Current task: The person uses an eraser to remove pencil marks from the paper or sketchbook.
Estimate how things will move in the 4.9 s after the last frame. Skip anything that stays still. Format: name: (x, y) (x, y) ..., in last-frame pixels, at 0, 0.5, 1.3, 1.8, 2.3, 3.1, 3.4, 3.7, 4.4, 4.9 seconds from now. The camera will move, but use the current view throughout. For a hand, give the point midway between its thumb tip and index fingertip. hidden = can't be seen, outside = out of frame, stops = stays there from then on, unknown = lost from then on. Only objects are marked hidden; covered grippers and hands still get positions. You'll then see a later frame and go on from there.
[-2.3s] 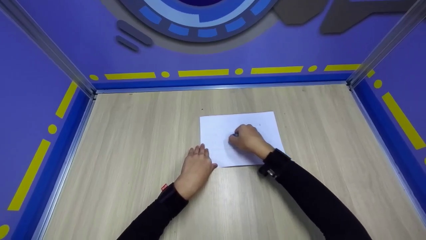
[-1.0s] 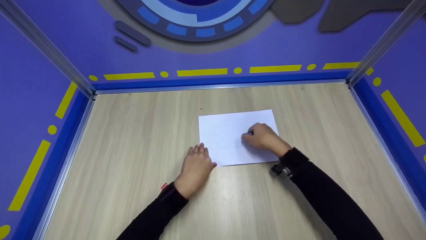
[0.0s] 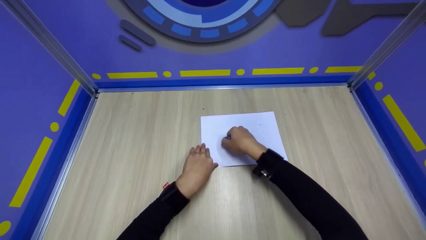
small eraser in blue sleeve: (228, 138) (262, 137) (262, 135) (218, 137) (218, 140) (277, 138) (280, 139) (271, 135) (215, 137) (248, 135)
right hand: (230, 146) (264, 144) (264, 141) (220, 145) (222, 147) (278, 145) (282, 145) (272, 142) (218, 146) (252, 142)

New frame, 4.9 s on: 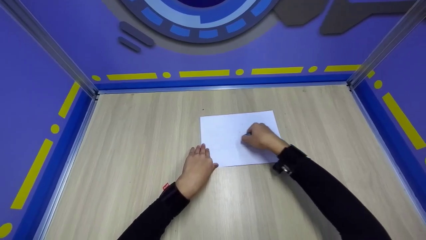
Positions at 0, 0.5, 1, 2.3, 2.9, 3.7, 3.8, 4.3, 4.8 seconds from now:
small eraser in blue sleeve: (248, 135) (269, 134) (233, 137) (266, 138) (274, 137) (211, 141) (212, 141) (250, 137) (274, 138)
right hand: (251, 142) (272, 141) (235, 144) (269, 145) (275, 143) (215, 148) (216, 149) (252, 145) (275, 145)

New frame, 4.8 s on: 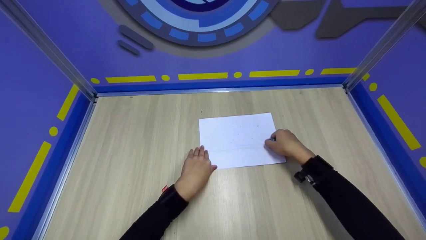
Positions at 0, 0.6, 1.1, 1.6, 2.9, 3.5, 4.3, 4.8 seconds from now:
small eraser in blue sleeve: (272, 139) (236, 140) (216, 145) (250, 141) (230, 141) (233, 144) (277, 142) (277, 140)
right hand: (273, 147) (238, 147) (221, 153) (254, 148) (233, 149) (237, 151) (281, 149) (279, 148)

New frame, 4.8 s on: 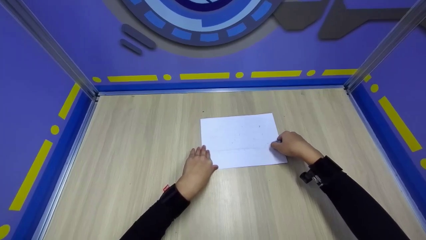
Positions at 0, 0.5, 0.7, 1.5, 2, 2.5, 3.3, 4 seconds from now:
small eraser in blue sleeve: (278, 141) (244, 138) (224, 140) (247, 138) (272, 138) (267, 137) (218, 134) (268, 130)
right hand: (280, 148) (246, 145) (227, 147) (249, 145) (275, 145) (268, 144) (221, 141) (269, 137)

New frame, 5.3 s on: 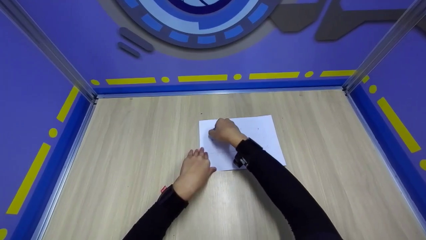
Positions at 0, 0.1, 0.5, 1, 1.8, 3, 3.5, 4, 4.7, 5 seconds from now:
small eraser in blue sleeve: (214, 129) (216, 129) (236, 129) (261, 127) (262, 124) (213, 146) (247, 145) (275, 144) (230, 144) (212, 148)
right hand: (217, 137) (219, 137) (240, 136) (263, 135) (264, 131) (217, 155) (250, 153) (276, 152) (232, 151) (215, 155)

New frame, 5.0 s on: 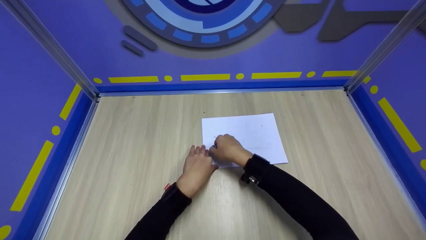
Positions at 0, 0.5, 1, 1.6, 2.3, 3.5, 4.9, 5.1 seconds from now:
small eraser in blue sleeve: (215, 147) (238, 145) (277, 145) (257, 142) (211, 143) (275, 139) (228, 143) (254, 142)
right hand: (218, 154) (241, 153) (278, 152) (259, 148) (214, 150) (277, 148) (230, 150) (256, 149)

